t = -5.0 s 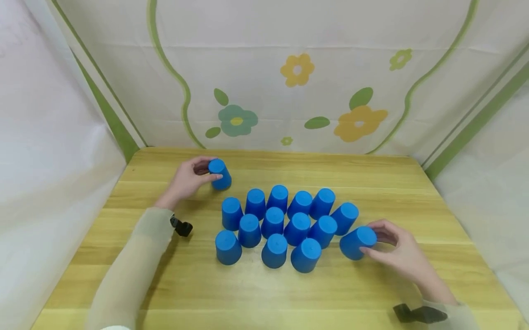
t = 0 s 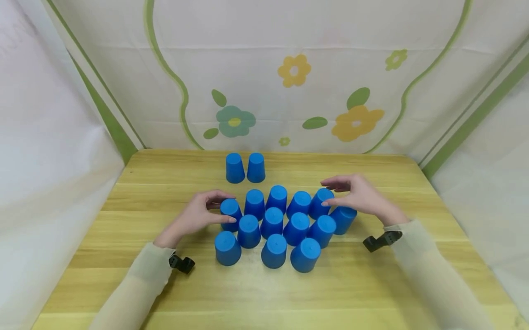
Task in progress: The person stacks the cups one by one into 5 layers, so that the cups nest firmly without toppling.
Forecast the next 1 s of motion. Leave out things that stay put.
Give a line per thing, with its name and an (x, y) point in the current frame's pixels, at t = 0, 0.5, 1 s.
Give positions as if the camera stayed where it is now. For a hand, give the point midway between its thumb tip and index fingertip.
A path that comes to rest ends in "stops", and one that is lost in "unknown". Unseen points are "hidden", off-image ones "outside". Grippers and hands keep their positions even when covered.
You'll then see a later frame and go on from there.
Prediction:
blue plastic cup: (231, 214) (230, 214) (228, 182)
left hand: (233, 210) (231, 210) (224, 175)

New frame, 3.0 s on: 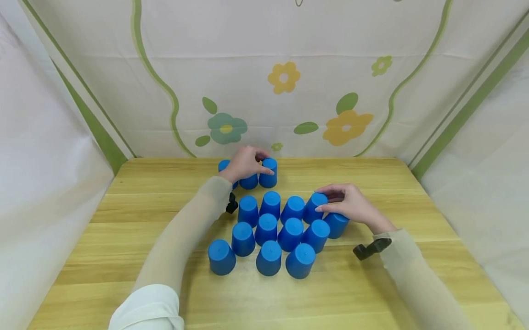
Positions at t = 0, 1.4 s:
blue plastic cup: (315, 207) (293, 168)
right hand: (319, 201) (292, 159)

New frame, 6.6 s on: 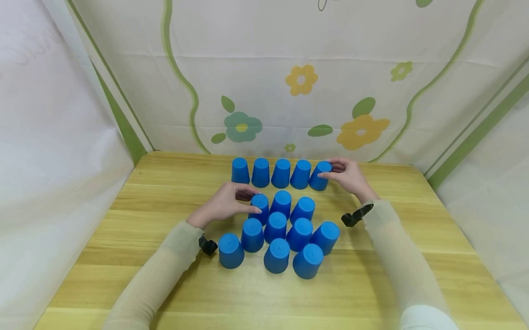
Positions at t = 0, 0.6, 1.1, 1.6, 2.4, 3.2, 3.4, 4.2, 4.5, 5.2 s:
blue plastic cup: (259, 208) (259, 208) (254, 194) (250, 158) (248, 150) stops
blue plastic cup: (326, 237) (326, 237) (326, 237) (326, 237) (326, 237) (326, 236) (330, 227) (329, 172) (326, 160) (320, 155)
left hand: (260, 203) (261, 203) (252, 186) (247, 150) (246, 141) (247, 142) (247, 142) (247, 142) (247, 141) (235, 178)
right hand: (325, 168) (324, 169) (324, 169) (333, 173) (333, 218) (331, 231) (336, 220) (338, 164) (333, 152) (324, 144)

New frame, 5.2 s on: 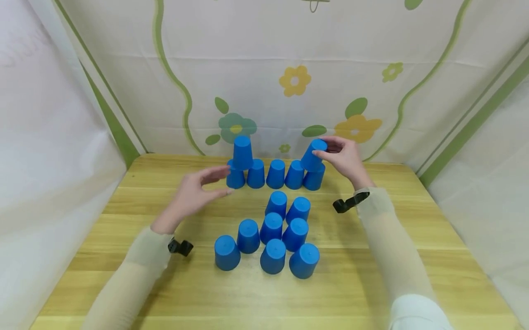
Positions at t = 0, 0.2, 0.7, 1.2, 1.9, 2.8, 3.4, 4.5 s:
blue plastic cup: (277, 204) (277, 204) (277, 204) (277, 204) (277, 203) (268, 193) (263, 173) (264, 142)
left hand: (230, 179) (232, 203) (239, 199) (263, 188) (277, 200) (270, 187) (265, 166) (263, 132)
right hand: (318, 144) (317, 145) (326, 142) (322, 169) (301, 205) stops

